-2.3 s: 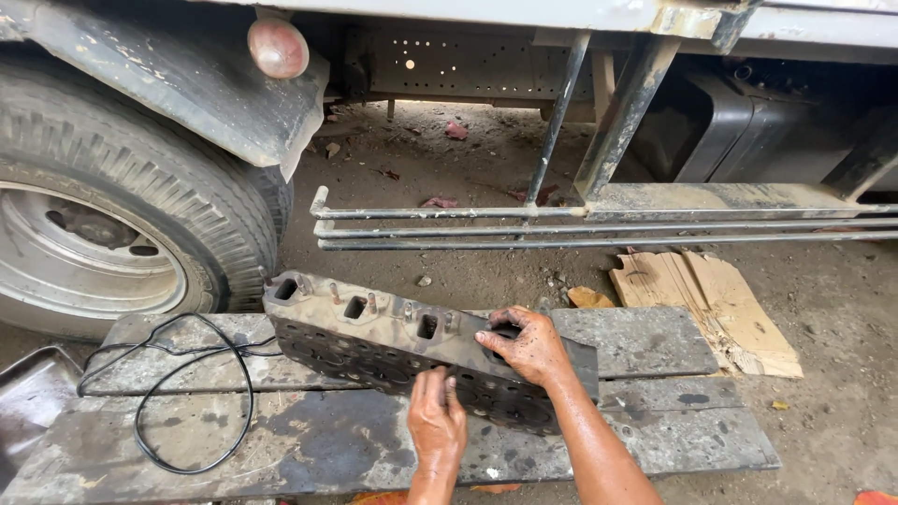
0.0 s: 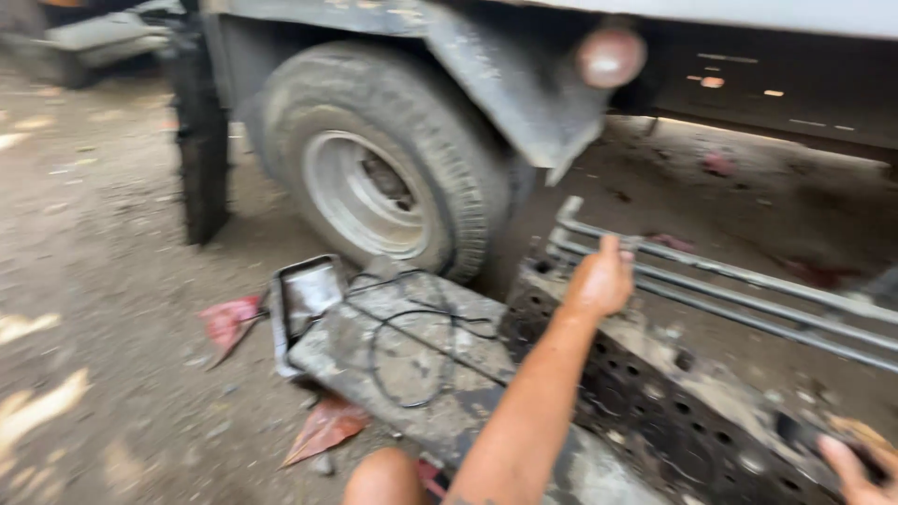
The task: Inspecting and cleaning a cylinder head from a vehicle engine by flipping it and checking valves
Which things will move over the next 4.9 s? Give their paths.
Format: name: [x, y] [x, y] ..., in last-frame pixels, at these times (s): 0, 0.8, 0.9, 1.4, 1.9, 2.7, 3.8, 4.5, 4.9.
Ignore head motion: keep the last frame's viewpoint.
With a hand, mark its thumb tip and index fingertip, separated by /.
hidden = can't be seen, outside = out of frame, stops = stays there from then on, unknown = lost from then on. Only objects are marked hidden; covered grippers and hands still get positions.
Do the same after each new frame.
metal engine cylinder head: hidden [649, 402] [647, 399] [645, 397] [646, 382] [649, 388] [642, 382] [635, 387] [643, 381]
small metal scraper blade: [627, 244] [636, 231] [634, 231] [640, 229] [639, 211] [658, 333] [680, 356] hidden hidden
left hand: [628, 260]/[619, 256] [630, 237]/[623, 236] [630, 236]/[623, 234] [635, 233]/[627, 232] [638, 225]/[631, 224] [654, 346]/[653, 347] [672, 367]/[683, 356] [687, 379]/[691, 374] [697, 375]/[708, 369]

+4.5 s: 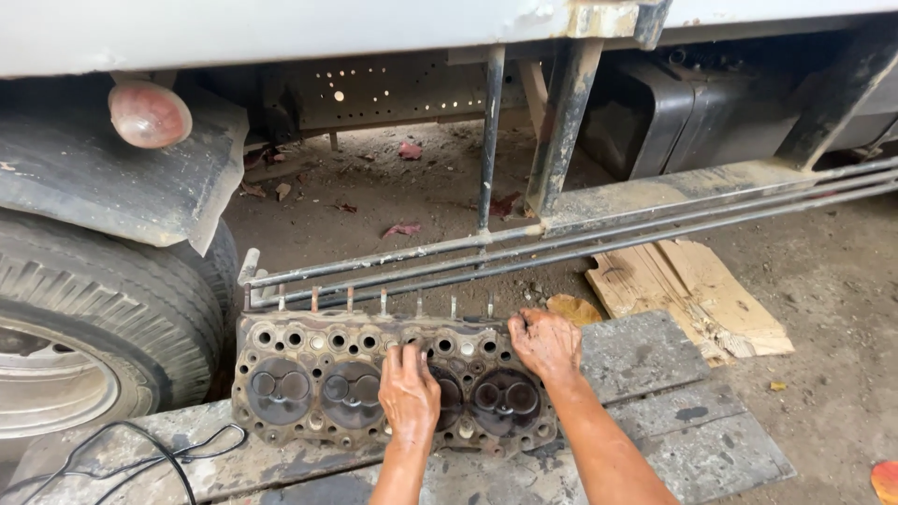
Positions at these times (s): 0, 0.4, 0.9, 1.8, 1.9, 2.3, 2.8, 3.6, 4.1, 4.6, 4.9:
left hand: [420, 356]/[418, 351] [424, 348]/[428, 339] [421, 351]/[422, 342] [441, 341]/[448, 344] [438, 343]/[442, 342] [454, 342]/[460, 333] [447, 351]/[448, 339] [456, 341]/[454, 337] [459, 335]/[466, 333] [453, 338]/[455, 338] [458, 339]/[463, 338]

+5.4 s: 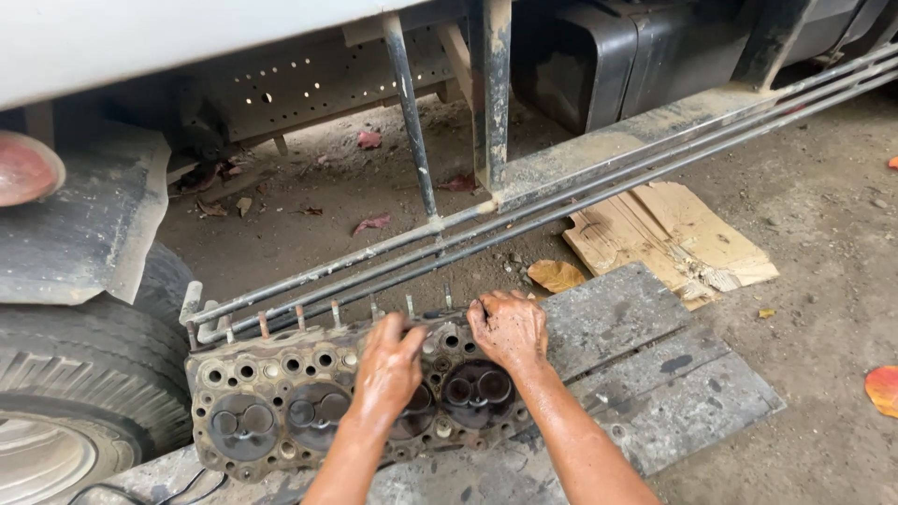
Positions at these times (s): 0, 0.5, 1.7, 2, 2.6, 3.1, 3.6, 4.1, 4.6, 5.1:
metal engine cylinder head: [359, 396] [360, 397] [350, 400] [349, 397] [348, 399] [347, 396] stops
left hand: [411, 338]/[425, 336] [427, 336]/[436, 336] [435, 337]/[439, 338] [438, 340]/[440, 341] [445, 328]/[446, 327] [444, 330]/[458, 329] [467, 335]/[488, 335] [488, 344]/[500, 344] [503, 350]/[508, 339] [512, 357]/[509, 348]
right hand: [479, 304]/[486, 317] [476, 305]/[486, 318] [477, 307]/[484, 319] [491, 311]/[489, 317] [509, 312]/[498, 304] [510, 312]/[499, 305] [509, 313]/[496, 305] [531, 306]/[501, 309] [532, 307]/[508, 297] [531, 306]/[511, 294]

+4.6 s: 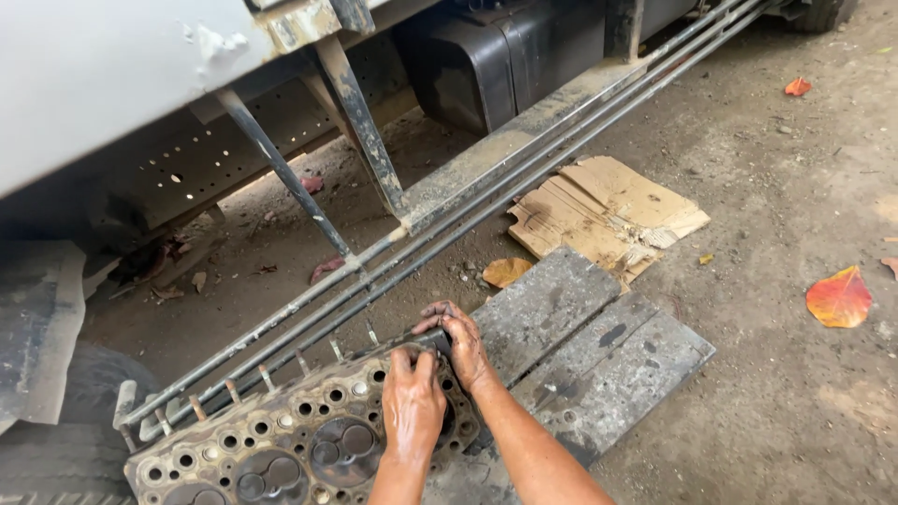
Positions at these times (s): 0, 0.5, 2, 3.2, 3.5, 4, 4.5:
small metal scraper blade: hidden hidden hidden outside outside [371, 502] [357, 498]
left hand: [427, 373]/[430, 360] [438, 376]/[434, 369] [447, 383]/[424, 370] outside outside [379, 497]/[372, 495] [369, 494]/[365, 499]
right hand: [449, 322]/[425, 318] [449, 320]/[428, 314] [438, 365]/[438, 359] [592, 394]/[594, 375] [428, 405]/[405, 339] [434, 412]/[407, 334] [427, 414]/[406, 337]

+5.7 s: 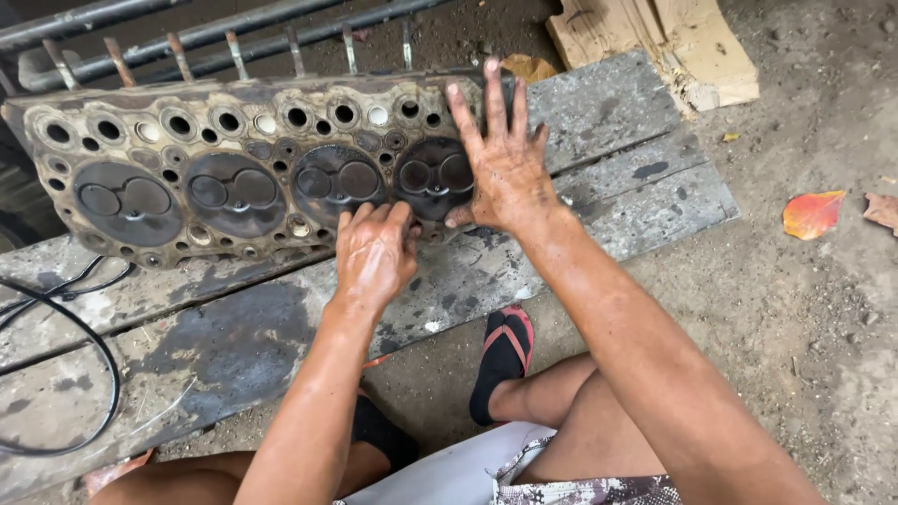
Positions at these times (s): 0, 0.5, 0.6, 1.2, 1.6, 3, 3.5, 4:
small metal scraper blade: hidden hidden hidden hidden hidden [430, 244] [409, 239] [434, 241]
left hand: [402, 231]/[398, 230] [407, 233]/[393, 229] [419, 234]/[406, 231] [419, 229]/[410, 222] [423, 236]/[415, 229] [430, 250]/[424, 252] [415, 246]/[413, 255] [437, 250]/[433, 257]
right hand: [455, 221]/[453, 87] [473, 231]/[454, 111] [468, 233]/[454, 113] [461, 231]/[452, 113] [459, 235]/[455, 118] [462, 237]/[453, 118] stops

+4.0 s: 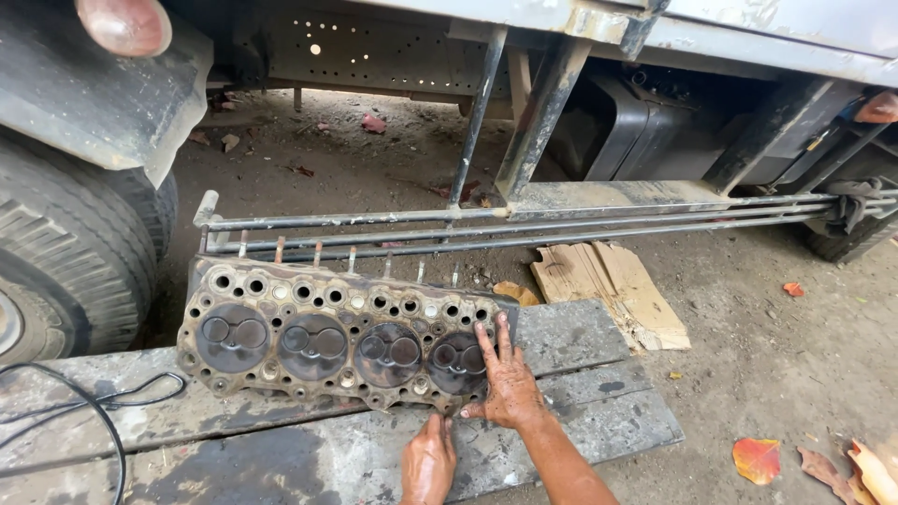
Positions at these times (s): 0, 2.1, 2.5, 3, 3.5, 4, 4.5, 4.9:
small metal scraper blade: [445, 417] hidden [447, 431] [449, 418] [393, 427] [388, 422] [408, 419] [361, 415]
left hand: [446, 426]/[441, 431] [438, 441]/[434, 441] [449, 435]/[446, 439] [443, 431]/[441, 434] [399, 430]/[400, 432] [396, 425]/[399, 433] [416, 426]/[417, 427] [367, 423]/[364, 421]
right hand: [471, 416]/[479, 322] [470, 430]/[479, 337] [474, 428]/[485, 333] [477, 429]/[486, 333] [459, 422]/[481, 335] [441, 423]/[426, 335] [441, 425]/[428, 337] [423, 418]/[425, 337]

